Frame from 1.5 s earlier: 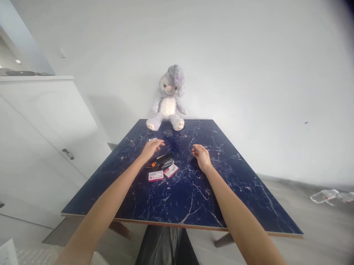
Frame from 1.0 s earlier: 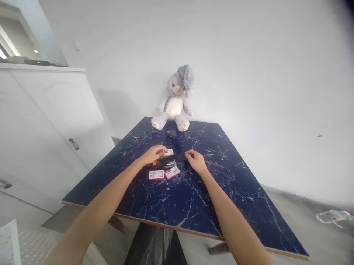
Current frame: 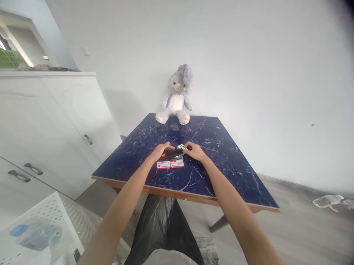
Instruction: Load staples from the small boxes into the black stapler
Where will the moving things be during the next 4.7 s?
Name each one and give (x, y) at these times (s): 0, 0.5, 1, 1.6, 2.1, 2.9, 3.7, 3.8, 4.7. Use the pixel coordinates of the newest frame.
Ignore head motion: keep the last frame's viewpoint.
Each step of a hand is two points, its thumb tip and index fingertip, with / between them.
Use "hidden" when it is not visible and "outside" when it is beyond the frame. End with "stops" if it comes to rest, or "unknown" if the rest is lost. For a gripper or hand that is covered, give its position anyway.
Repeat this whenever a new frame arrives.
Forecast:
red and white staple box: (177, 163) (177, 163) (177, 163) (177, 163) (177, 163) (176, 161) (171, 157) (170, 157) (165, 154)
small white patterned box: (181, 146) (187, 151) hidden hidden hidden (193, 152) stops
left hand: (170, 143)/(175, 150) (169, 154)/(170, 147) (158, 152)/(162, 149) (156, 150)/(160, 149) (158, 149)/(162, 150) (155, 150)/(156, 147) (164, 155)/(166, 152) (163, 155)/(164, 152) (162, 153)/(159, 150)
right hand: (183, 150)/(185, 149) (187, 152)/(183, 152) (181, 158)/(177, 152) (181, 153)/(178, 148) (178, 158)/(175, 147) (176, 164)/(174, 160) (176, 161)/(173, 152) stops

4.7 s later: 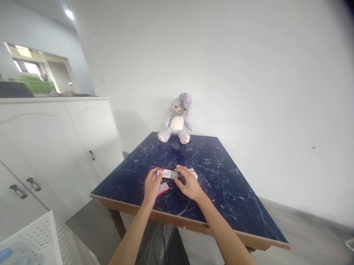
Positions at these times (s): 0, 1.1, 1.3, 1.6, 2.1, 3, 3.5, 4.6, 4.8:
red and white staple box: (165, 174) (167, 174) (166, 174) (167, 173) (167, 173) (169, 175) (168, 174) (169, 178) (170, 180)
left hand: (162, 173)/(159, 169) (164, 174)/(162, 170) (164, 174)/(161, 171) (164, 174)/(161, 173) (165, 174)/(161, 173) (168, 177)/(166, 173) (168, 177)/(167, 172) (170, 178)/(171, 174) (171, 180)/(172, 176)
right hand: (177, 180)/(174, 172) (177, 178)/(177, 177) (179, 173)/(178, 173) (186, 166)/(185, 169) (181, 170)/(181, 173) (181, 171)/(180, 173) (177, 176)/(176, 176) stops

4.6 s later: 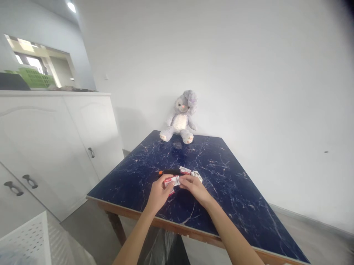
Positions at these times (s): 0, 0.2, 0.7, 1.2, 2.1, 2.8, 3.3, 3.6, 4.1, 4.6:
black stapler with orange tip: (170, 172) (170, 172) (170, 172) (170, 172) (175, 179) (175, 179) (178, 181) (187, 182) stops
red and white staple box: (171, 192) (171, 192) (171, 192) (171, 192) (171, 192) (171, 192) (176, 199) (176, 197) (177, 193) (180, 196)
red and white staple box: (172, 181) (173, 183) (173, 181) (179, 191) (182, 198) (182, 198) (182, 198) (182, 198) (190, 210) (188, 211)
left hand: (173, 182)/(174, 177) (174, 184)/(176, 179) (173, 182)/(174, 178) (180, 189)/(180, 185) (169, 179)/(168, 169) (167, 179)/(161, 168) (169, 182)/(162, 168) (182, 196)/(183, 182) (179, 195)/(179, 189) (181, 199)/(183, 182)
right hand: (180, 180)/(178, 180) (179, 182)/(178, 182) (180, 181)/(178, 185) (191, 175)/(190, 171) (184, 179)/(181, 179) (188, 178)/(186, 171) (186, 183)/(188, 166) (196, 178)/(195, 166) (189, 221)/(189, 203) (190, 226)/(190, 212)

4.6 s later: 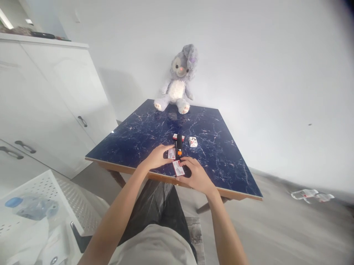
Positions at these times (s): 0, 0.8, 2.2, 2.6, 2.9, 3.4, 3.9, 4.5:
red and white staple box: (178, 168) (181, 151) (171, 155) (170, 155) (170, 155) (171, 156) (172, 157) (170, 151)
red and white staple box: (178, 138) (178, 138) (169, 147) (169, 148) (169, 150) (170, 152) (171, 152) (170, 148)
small white patterned box: (193, 141) (193, 141) hidden (192, 142) (175, 130) (167, 140) stops
left hand: (173, 159)/(175, 146) (173, 158)/(170, 150) (171, 160)/(165, 150) (172, 160)/(171, 144) (171, 162)/(171, 146) (173, 163)/(166, 136) (173, 162)/(172, 151) (172, 155)/(173, 145)
right hand: (179, 177)/(180, 167) (179, 159)/(184, 153) (169, 136)/(171, 133) (191, 145)/(190, 136) (173, 134)/(173, 123) (178, 130)/(178, 129) (191, 135)/(189, 136) (187, 137)/(186, 139)

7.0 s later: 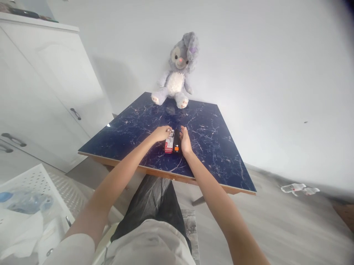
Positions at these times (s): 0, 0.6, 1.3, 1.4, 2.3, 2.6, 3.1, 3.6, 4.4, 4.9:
black stapler with orange tip: (177, 140) (178, 140) (204, 138) (212, 134) (229, 134) (229, 133) (229, 131) (229, 130) stops
red and white staple box: (168, 151) (169, 151) (196, 145) (205, 141) (220, 139) (221, 139) (221, 139) hidden hidden hidden
red and white staple box: (169, 149) (169, 149) (196, 143) (205, 139) (220, 137) (221, 137) (221, 137) hidden hidden hidden
red and white staple box: (169, 144) (170, 144) (196, 140) (205, 136) (220, 134) (221, 134) (221, 134) (220, 134) hidden hidden
small white patterned box: (171, 133) (171, 136) (198, 133) (206, 129) (221, 130) stops
left hand: (170, 132)/(172, 130) (172, 145)/(168, 127) (197, 150)/(195, 129) (206, 147)/(202, 126) (222, 142)/(217, 127) (222, 141)/(220, 130) (223, 140)/(217, 130) (222, 139)/(218, 135) (217, 137)/(217, 139) (220, 138)/(218, 139)
right hand: (185, 128)/(181, 125) (184, 131)/(179, 129) (204, 140)/(202, 143) (213, 137)/(210, 140) (225, 143)/(227, 135) (227, 144)/(229, 135) (228, 143)/(229, 135) (227, 140)/(223, 134) (221, 138)/(217, 133) (222, 139)/(217, 133)

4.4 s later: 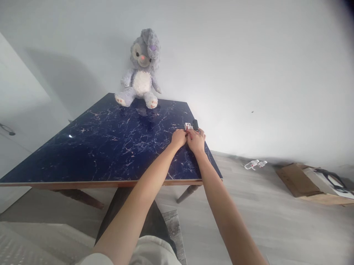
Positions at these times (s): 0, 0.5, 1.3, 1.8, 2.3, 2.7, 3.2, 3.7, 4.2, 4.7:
black stapler with orange tip: (196, 127) (196, 126) (195, 126) (196, 129) (196, 128) (195, 127) (194, 126) (195, 126) (181, 125) (153, 130)
red and white staple box: hidden hidden hidden (189, 137) (189, 137) (189, 136) (188, 135) (189, 136) (175, 136) (146, 142)
red and white staple box: hidden hidden hidden (189, 135) (189, 135) (189, 133) (188, 132) (189, 134) (175, 134) (146, 140)
red and white staple box: hidden hidden hidden (189, 132) (189, 132) (189, 130) (188, 129) (189, 131) (175, 130) (146, 136)
small white patterned box: (189, 127) (189, 126) (188, 127) (187, 127) (187, 127) (187, 125) (185, 124) (187, 126) (173, 123) (146, 128)
left hand: (187, 135)/(188, 136) (189, 136)/(189, 136) (188, 135)/(186, 137) (173, 138)/(171, 139) (128, 130)/(124, 136) (126, 127)/(122, 134) (126, 127)/(123, 134) (127, 125)/(124, 132) (127, 126)/(123, 132) (122, 121)/(121, 129)
right hand: (190, 135)/(187, 131) (191, 136)/(186, 131) (190, 134)/(188, 133) (198, 135)/(197, 131) (195, 134)/(201, 130) (188, 132)/(194, 128) (188, 135)/(198, 128) (193, 128)/(197, 128) (179, 127)/(180, 132) (149, 132)/(151, 137)

